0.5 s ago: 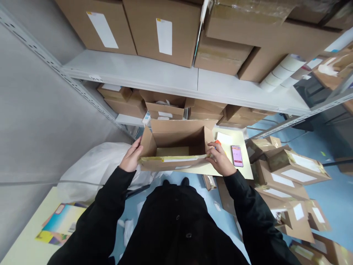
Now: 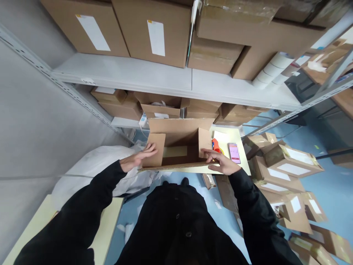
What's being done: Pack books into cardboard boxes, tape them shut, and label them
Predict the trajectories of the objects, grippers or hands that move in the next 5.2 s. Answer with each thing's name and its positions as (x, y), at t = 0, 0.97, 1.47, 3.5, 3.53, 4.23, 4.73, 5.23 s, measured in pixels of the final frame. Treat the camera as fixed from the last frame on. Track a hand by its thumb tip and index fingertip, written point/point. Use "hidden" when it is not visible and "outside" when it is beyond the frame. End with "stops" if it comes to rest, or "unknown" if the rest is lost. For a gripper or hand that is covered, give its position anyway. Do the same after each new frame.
brown cardboard box with white labels: (179, 146) (180, 144) (183, 150) (185, 149) (185, 149) (189, 145) (185, 146) (185, 146)
blue and orange tape dispenser: (216, 146) (216, 146) hidden (222, 142) (222, 142) (254, 123) (191, 132) (190, 133)
left hand: (142, 162)/(158, 151) (159, 153)/(139, 135) (162, 144)/(158, 135) (193, 166)/(188, 142) (193, 166)/(187, 142) (198, 158)/(192, 140) (181, 137)/(185, 134) (185, 131)/(184, 133)
right hand: (208, 169)/(208, 166) (207, 126)/(212, 116) unknown

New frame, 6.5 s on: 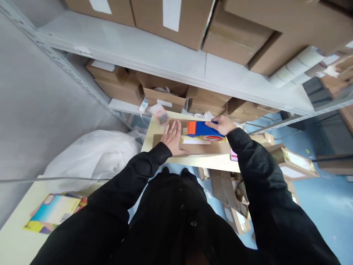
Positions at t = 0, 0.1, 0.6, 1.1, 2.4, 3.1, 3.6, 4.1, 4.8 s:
brown cardboard box with white labels: (192, 140) (194, 140) (196, 138) (199, 137) (196, 129) (197, 133) (194, 132) (198, 131) (193, 143)
blue and orange tape dispenser: (204, 130) (204, 132) (245, 137) (242, 134) hidden (227, 153) stops
left hand: (186, 152)/(178, 124) (188, 153)/(178, 123) (185, 153)/(175, 126) (224, 158)/(216, 128) (213, 137)/(209, 129) (181, 154)/(160, 135) (174, 152)/(162, 141) (166, 134)/(157, 122) (170, 143)/(162, 126)
right hand: (204, 124)/(213, 131) (202, 125)/(212, 131) (240, 130)/(247, 136) (236, 130)/(239, 136) unknown

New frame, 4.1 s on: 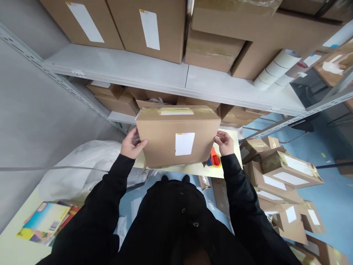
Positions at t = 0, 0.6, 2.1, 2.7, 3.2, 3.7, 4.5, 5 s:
brown cardboard box with white labels: (178, 137) (180, 149) (181, 152) (180, 154) (181, 150) (187, 142) (194, 140) (193, 140)
left hand: (147, 141)/(141, 130) (158, 150)/(152, 134) (145, 138)/(145, 126) (150, 159)/(144, 149) (161, 172)/(150, 140) (167, 163)/(154, 136) (155, 165)/(146, 144) unknown
right hand: (214, 137)/(217, 133) (204, 148)/(208, 140) (222, 137)/(220, 133) (190, 175)/(178, 143) (210, 161)/(210, 133) (207, 144)/(212, 126) (155, 167)/(151, 144) (154, 166)/(153, 144)

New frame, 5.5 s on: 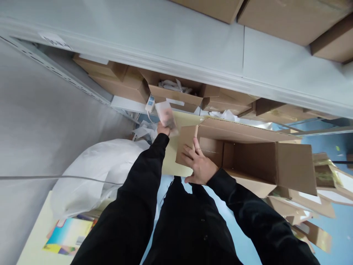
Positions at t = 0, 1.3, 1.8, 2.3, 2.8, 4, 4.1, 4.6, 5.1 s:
brown cardboard box with white labels: (243, 158) (228, 154) (226, 159) (218, 156) (225, 161) (218, 147) (222, 150) stops
pink book in translucent wrapping: (167, 118) (243, 162) (254, 188) (254, 188) (254, 188) hidden hidden hidden hidden
left hand: (169, 126)/(166, 121) (209, 139)/(210, 134) (202, 167)/(189, 137) (172, 152)/(152, 137) (192, 184)/(191, 156) (192, 142)/(179, 126) (191, 143)/(178, 126) (192, 148)/(176, 126) (207, 171)/(209, 139)
right hand: (185, 184)/(180, 155) (237, 177)/(244, 164) (253, 182)/(278, 162) (261, 170)/(260, 158) (266, 186)/(266, 164) (258, 159)/(272, 130) (260, 150)/(280, 121) (250, 157)/(249, 143) (251, 148)/(247, 140)

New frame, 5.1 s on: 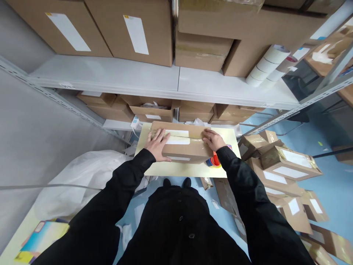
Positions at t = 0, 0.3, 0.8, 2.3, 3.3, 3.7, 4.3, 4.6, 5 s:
brown cardboard box with white labels: (180, 143) (170, 140) (167, 135) (183, 149) (183, 149) (183, 149) (186, 147) (182, 145) (169, 142)
blue and orange tape dispenser: (213, 160) (213, 160) (213, 152) (185, 140) (189, 141) (188, 142) (224, 145) (228, 146) (219, 139)
left hand: (170, 159)/(169, 134) (168, 152)/(160, 135) (168, 149)/(156, 132) (183, 133)/(181, 137) (155, 133)/(154, 135) (154, 135)/(150, 129) (174, 156)/(165, 133) (166, 156)/(157, 132) (201, 163)/(195, 135)
right hand: (204, 138)/(202, 133) (191, 128)/(188, 125) (208, 160)/(212, 160) (199, 136)/(205, 141) (199, 135)/(207, 141) (198, 135)/(207, 142) (222, 143)/(231, 147) (225, 145)/(231, 150) (212, 140)/(217, 144)

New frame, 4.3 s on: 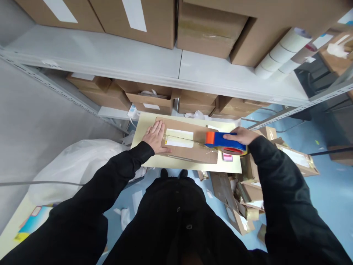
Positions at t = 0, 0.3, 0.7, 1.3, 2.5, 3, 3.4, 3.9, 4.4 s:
brown cardboard box with white labels: (185, 141) (180, 139) (167, 134) (168, 135) (163, 132) (169, 124) (169, 123) (169, 136) (168, 139)
blue and orange tape dispenser: (226, 143) (229, 143) (219, 136) (224, 141) (222, 153) (210, 152) stops
left hand: (171, 150)/(164, 124) (163, 149)/(155, 124) (199, 158)/(195, 129) (201, 160)/(200, 140) (182, 138)/(180, 122) (182, 133)/(180, 122) (157, 147)/(134, 131) (137, 138)/(134, 131) (145, 136)/(141, 127)
right hand: (223, 138)/(231, 144) (225, 141)/(231, 146) (212, 135)/(217, 139) (210, 139)/(218, 137) (221, 159)/(221, 158) (200, 157)/(202, 155) (202, 138)/(208, 126) (200, 133)/(199, 130) (195, 142)/(195, 139)

